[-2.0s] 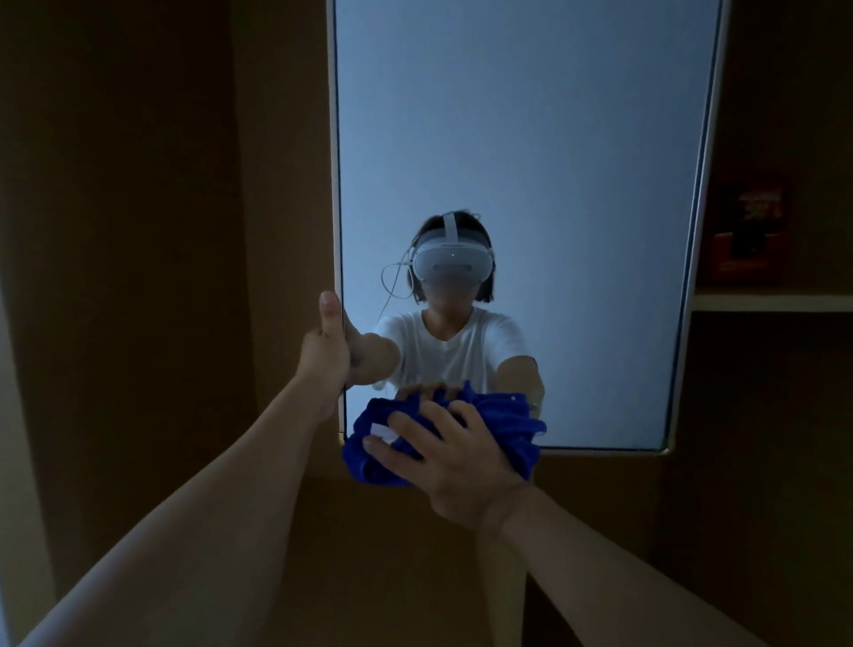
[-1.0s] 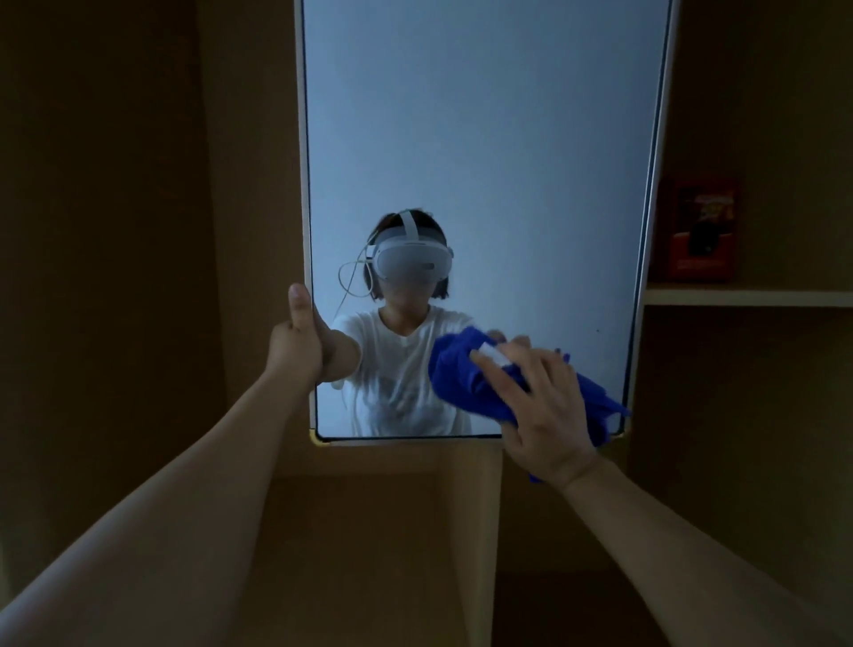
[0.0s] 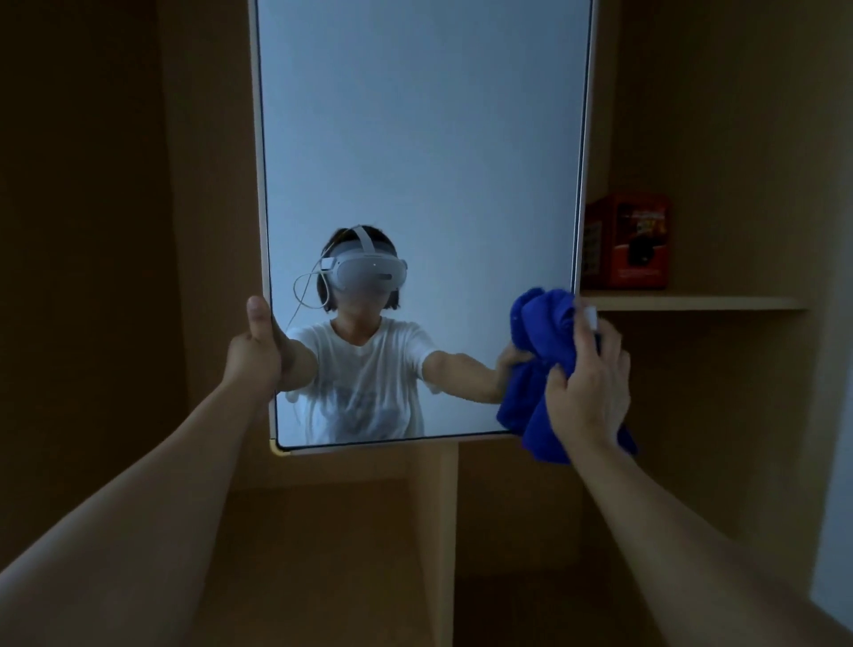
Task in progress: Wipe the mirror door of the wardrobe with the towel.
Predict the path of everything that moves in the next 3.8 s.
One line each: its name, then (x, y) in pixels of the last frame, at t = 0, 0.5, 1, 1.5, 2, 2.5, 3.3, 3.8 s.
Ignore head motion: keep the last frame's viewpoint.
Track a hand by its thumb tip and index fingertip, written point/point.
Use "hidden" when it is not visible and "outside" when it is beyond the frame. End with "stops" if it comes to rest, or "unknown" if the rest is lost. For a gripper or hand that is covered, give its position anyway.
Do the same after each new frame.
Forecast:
blue towel: (566, 378) (446, 495) (421, 477) (432, 457) (408, 458) (417, 399) (354, 429) (425, 450)
left hand: (250, 295)/(267, 338) (253, 295)/(280, 344) (273, 361)/(283, 351) (396, 358)/(393, 367) (366, 360)/(360, 347) (348, 309)/(400, 333) (235, 294)/(286, 334) (260, 308)/(284, 336)
right hand: (553, 366)/(578, 300) (432, 485)/(420, 432) (421, 452)/(406, 408) (455, 380)/(406, 385) (418, 392)/(451, 368) (395, 383)/(426, 305) (330, 449)/(287, 414) (398, 479)/(365, 449)

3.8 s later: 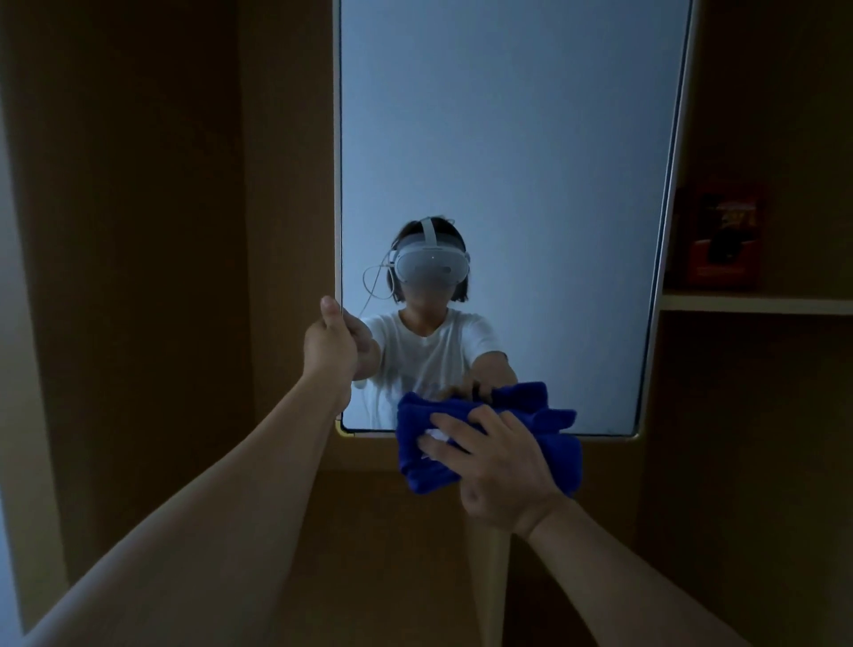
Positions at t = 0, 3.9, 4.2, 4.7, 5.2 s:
blue towel: (486, 447) (523, 331) (657, 305) (528, 387) (432, 547)
left hand: (329, 297)/(348, 325) (361, 248)/(378, 247) (317, 286)/(320, 286) (319, 291)/(350, 317) (327, 290)/(352, 320)
right hand: (458, 474)/(426, 441) (505, 297)/(571, 231) (646, 272)/(731, 212) (502, 406)/(510, 339) (420, 548)/(385, 483)

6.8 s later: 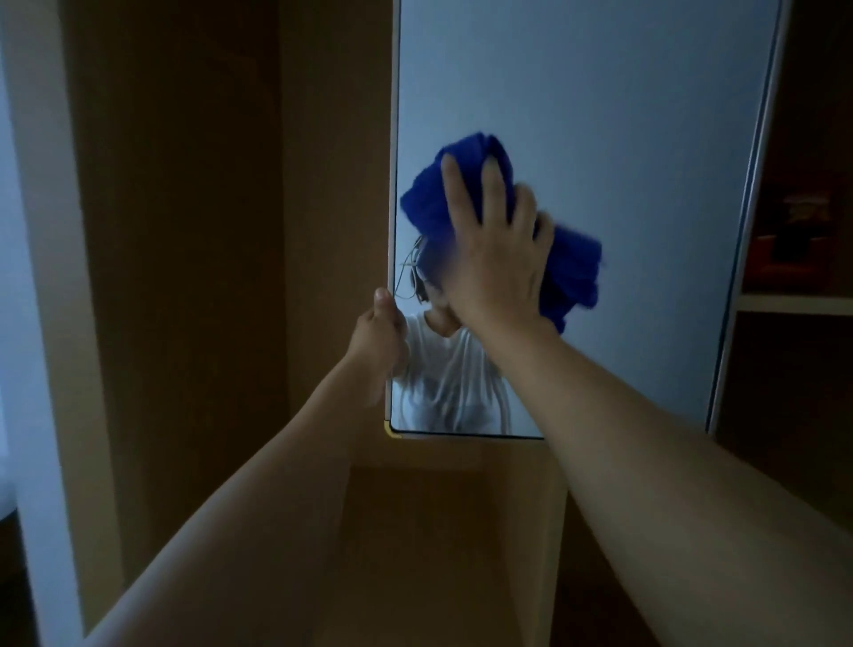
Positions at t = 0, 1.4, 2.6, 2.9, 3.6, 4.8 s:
blue towel: (496, 233) (480, 371) (620, 445) (682, 367) (576, 395) (512, 470)
left hand: (380, 283)/(409, 318) (387, 299)/(412, 318) (376, 290)/(387, 316) (378, 292)/(389, 319) (366, 292)/(386, 316) (374, 293)/(387, 315)
right hand: (448, 253)/(454, 170) (445, 403)/(427, 326) (587, 449)/(557, 419) (639, 385)/(661, 311) (534, 428)/(531, 353) (482, 502)/(457, 446)

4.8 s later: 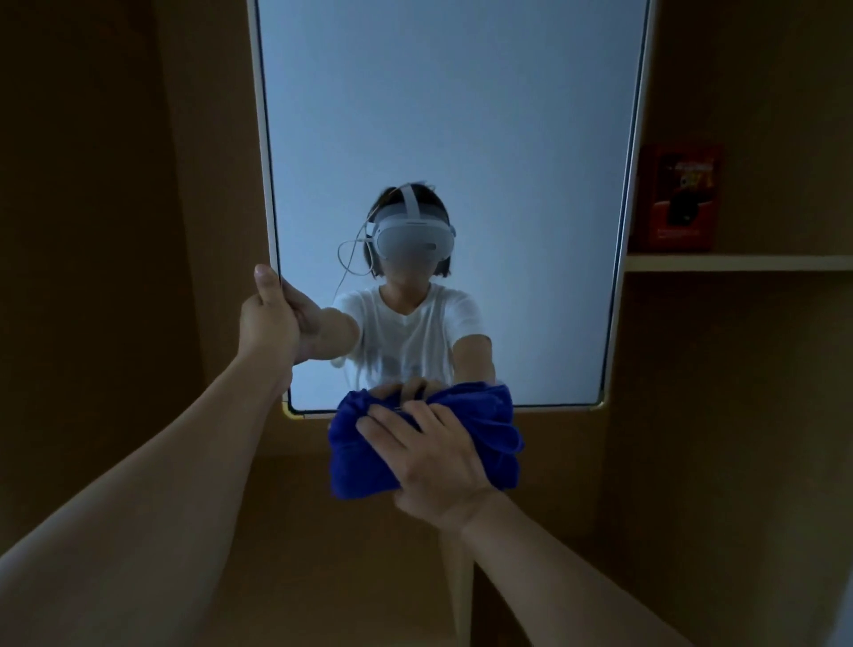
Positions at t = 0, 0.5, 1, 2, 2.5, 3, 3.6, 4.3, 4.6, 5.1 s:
blue towel: (420, 443) (495, 448) (614, 455) (600, 296) (530, 332) (543, 220) (391, 287) outside outside outside
right hand: (390, 479)/(361, 425) (453, 474)/(446, 415) (567, 476)/(579, 410) (583, 282)/(646, 231) (488, 337)/(522, 271) (493, 210)/(557, 135) (345, 315)/(327, 233) outside outside outside

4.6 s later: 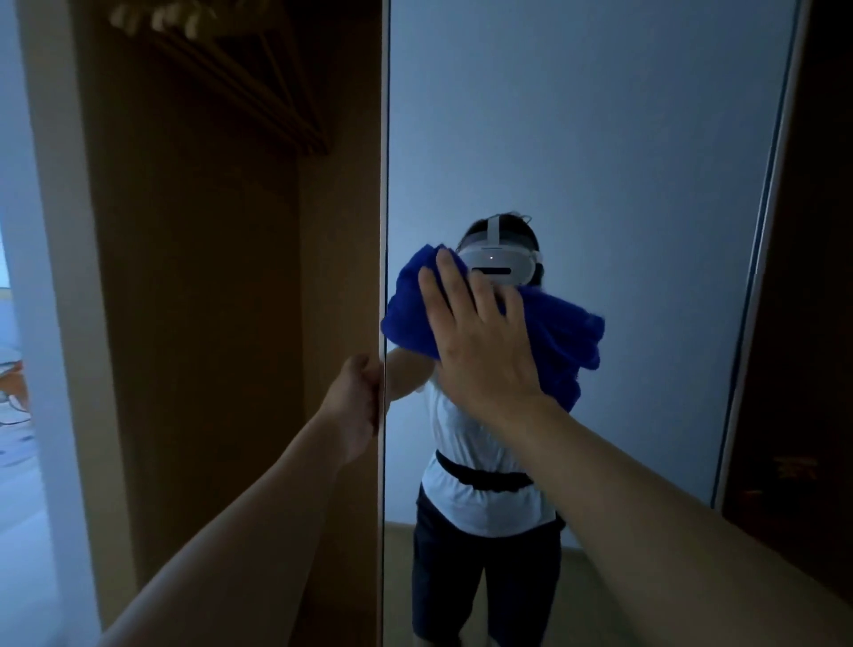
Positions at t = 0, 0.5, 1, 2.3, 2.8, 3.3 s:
blue towel: (490, 327) (517, 242) (489, 187) outside outside outside
left hand: (371, 354)/(401, 370) (386, 255)/(419, 263) (385, 192)/(405, 200) (373, 195)/(400, 216) (366, 190)/(394, 212) (366, 192)/(397, 214)
right hand: (451, 339)/(440, 273) (480, 269)/(457, 198) (442, 217)/(430, 141) outside outside outside

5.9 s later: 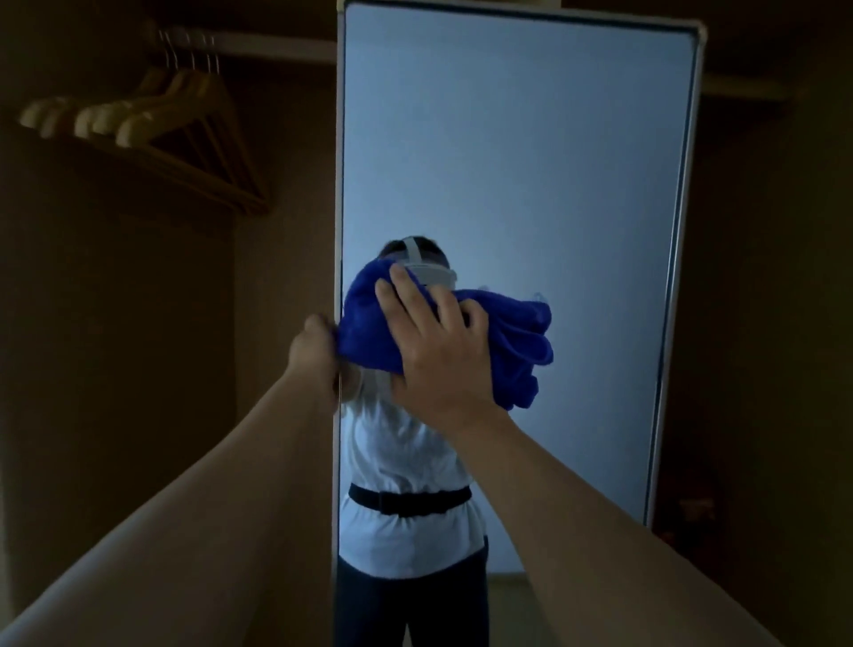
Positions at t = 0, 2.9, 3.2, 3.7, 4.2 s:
blue towel: (444, 334) (504, 490) (447, 526) (415, 627) outside
left hand: (324, 320)/(343, 324) (323, 487)/(352, 508) (321, 488)/(354, 512) (318, 489)/(344, 516) (317, 499)/(347, 525)
right hand: (394, 347)/(389, 282) (463, 500)/(462, 433) (397, 535)/(387, 484) outside/(347, 606) outside

